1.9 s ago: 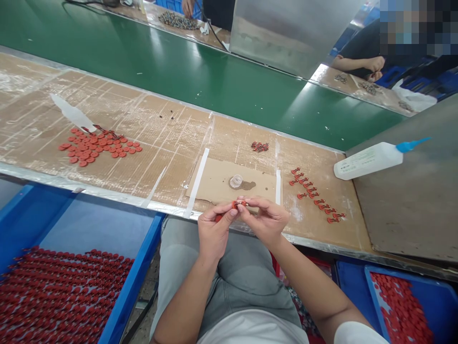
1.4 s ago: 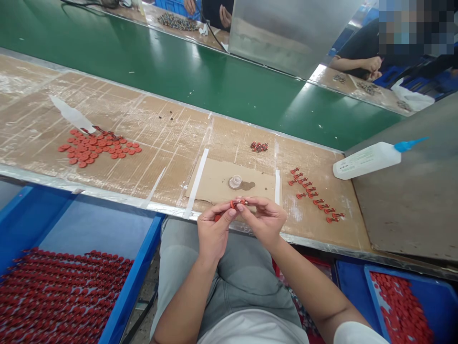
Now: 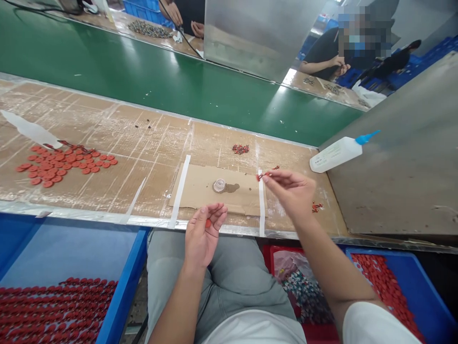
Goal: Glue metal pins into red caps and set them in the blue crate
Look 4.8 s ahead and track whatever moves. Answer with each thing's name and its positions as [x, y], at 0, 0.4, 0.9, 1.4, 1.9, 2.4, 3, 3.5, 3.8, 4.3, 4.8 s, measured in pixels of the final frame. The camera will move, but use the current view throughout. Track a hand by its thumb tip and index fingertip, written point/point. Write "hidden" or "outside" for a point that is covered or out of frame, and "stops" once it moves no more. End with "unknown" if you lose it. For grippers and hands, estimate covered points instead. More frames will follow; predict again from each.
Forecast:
red cap with metal pin: [260, 177] [289, 162] [290, 163] [284, 164] stops
red round cap: [208, 224] [206, 222] [207, 221] [210, 222] [212, 220] [221, 214] [212, 208] [210, 205] stops
small metal pin: hidden hidden hidden hidden hidden hidden hidden [247, 146] [249, 143] [236, 170] [233, 166]
left hand: [205, 207]/[215, 205] [203, 207]/[214, 204] [201, 207]/[213, 202] [196, 207]/[215, 197] [195, 210]/[211, 200] [222, 220]/[219, 205] [209, 210]/[209, 205] stops
right hand: [265, 181]/[268, 174] [289, 161]/[291, 160] [290, 163]/[293, 159] [218, 235]/[211, 225] [217, 223]/[215, 213] [226, 215]/[227, 208] [258, 158]/[256, 153] [244, 148]/[250, 150] [248, 145]/[251, 147] [239, 170]/[237, 172] [234, 166]/[234, 167]

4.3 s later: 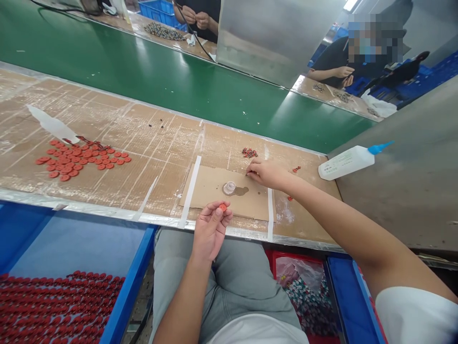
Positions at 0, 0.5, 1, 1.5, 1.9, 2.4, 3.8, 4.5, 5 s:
red round cap: [223, 207] [223, 207] [224, 206] [223, 206] [222, 206] [223, 205] [222, 206] [224, 209] [232, 213]
small metal pin: [247, 173] [244, 169] [244, 171] [236, 178] [233, 182] [235, 179] [227, 206] [228, 207] [237, 211]
left hand: [221, 209]/[221, 204] [221, 210]/[221, 204] [223, 211]/[222, 203] [222, 209]/[220, 202] [221, 209]/[220, 203] [222, 210]/[220, 202] [221, 210]/[221, 204] [224, 212]/[222, 207] [231, 219]/[229, 212]
right hand: [250, 174]/[247, 176] [245, 170]/[244, 170] [245, 172]/[246, 166] [239, 182]/[237, 176] [238, 184]/[235, 179] [238, 182]/[238, 176] [232, 212]/[234, 204] [232, 214]/[233, 207] [239, 220]/[242, 212]

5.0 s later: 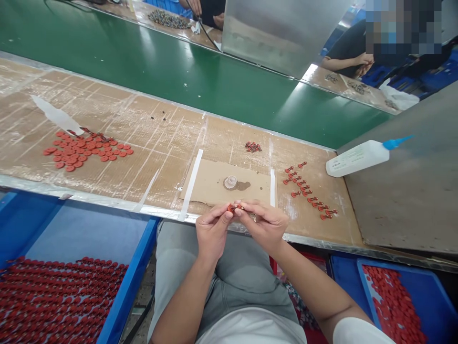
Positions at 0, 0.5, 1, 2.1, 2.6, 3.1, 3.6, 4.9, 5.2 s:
red round cap: [231, 207] [234, 210] [243, 211] [285, 216] [286, 221] [327, 189] [330, 182] [326, 184] [326, 184]
small metal pin: [236, 205] [241, 207] [251, 210] [294, 216] [296, 217] [331, 185] [335, 180] [329, 181] [329, 181]
bunch of red caps with pins: [317, 204] [317, 204] [317, 204] [317, 204] [317, 204] [317, 204] [317, 204] [326, 206] [320, 201]
left hand: [230, 213]/[228, 206] [234, 214]/[230, 211] [246, 220]/[242, 215] [292, 230]/[290, 221] [295, 234]/[288, 226] [264, 226]/[260, 222] [257, 222]/[256, 219] [251, 225]/[255, 222] [253, 226]/[256, 223]
right hand: [238, 214]/[240, 206] [242, 217]/[247, 208] [251, 217]/[257, 209] [296, 225]/[308, 217] [301, 229]/[309, 219] [340, 189]/[339, 186] [333, 183]/[334, 181] [317, 210]/[328, 201] [307, 204]/[319, 196]

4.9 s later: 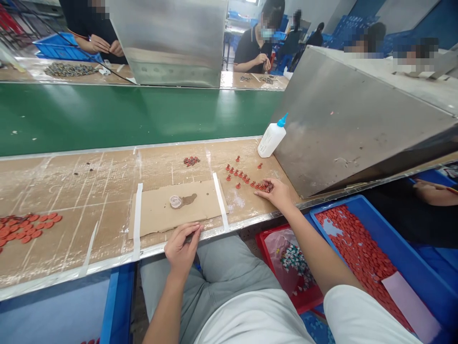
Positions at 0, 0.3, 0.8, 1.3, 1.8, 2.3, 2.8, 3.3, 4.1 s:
bunch of red caps with pins: [263, 185] [257, 183] [251, 183] [242, 177] [242, 176] [242, 175] [243, 176] [244, 177] [219, 194]
left hand: [200, 232]/[199, 228] [201, 232]/[200, 228] [201, 232]/[200, 228] [201, 232]/[201, 228] [201, 231]/[201, 228] [201, 231]/[201, 227] [201, 230]/[201, 228] [201, 230]/[200, 228] [173, 267]/[172, 266]
right hand: [255, 192]/[262, 181] [247, 191]/[255, 180] [240, 193]/[250, 174] [232, 183]/[240, 170] [235, 176]/[239, 174] [236, 174]/[238, 175] [237, 174]/[239, 176] [237, 176]/[240, 177] [212, 183]/[216, 186]

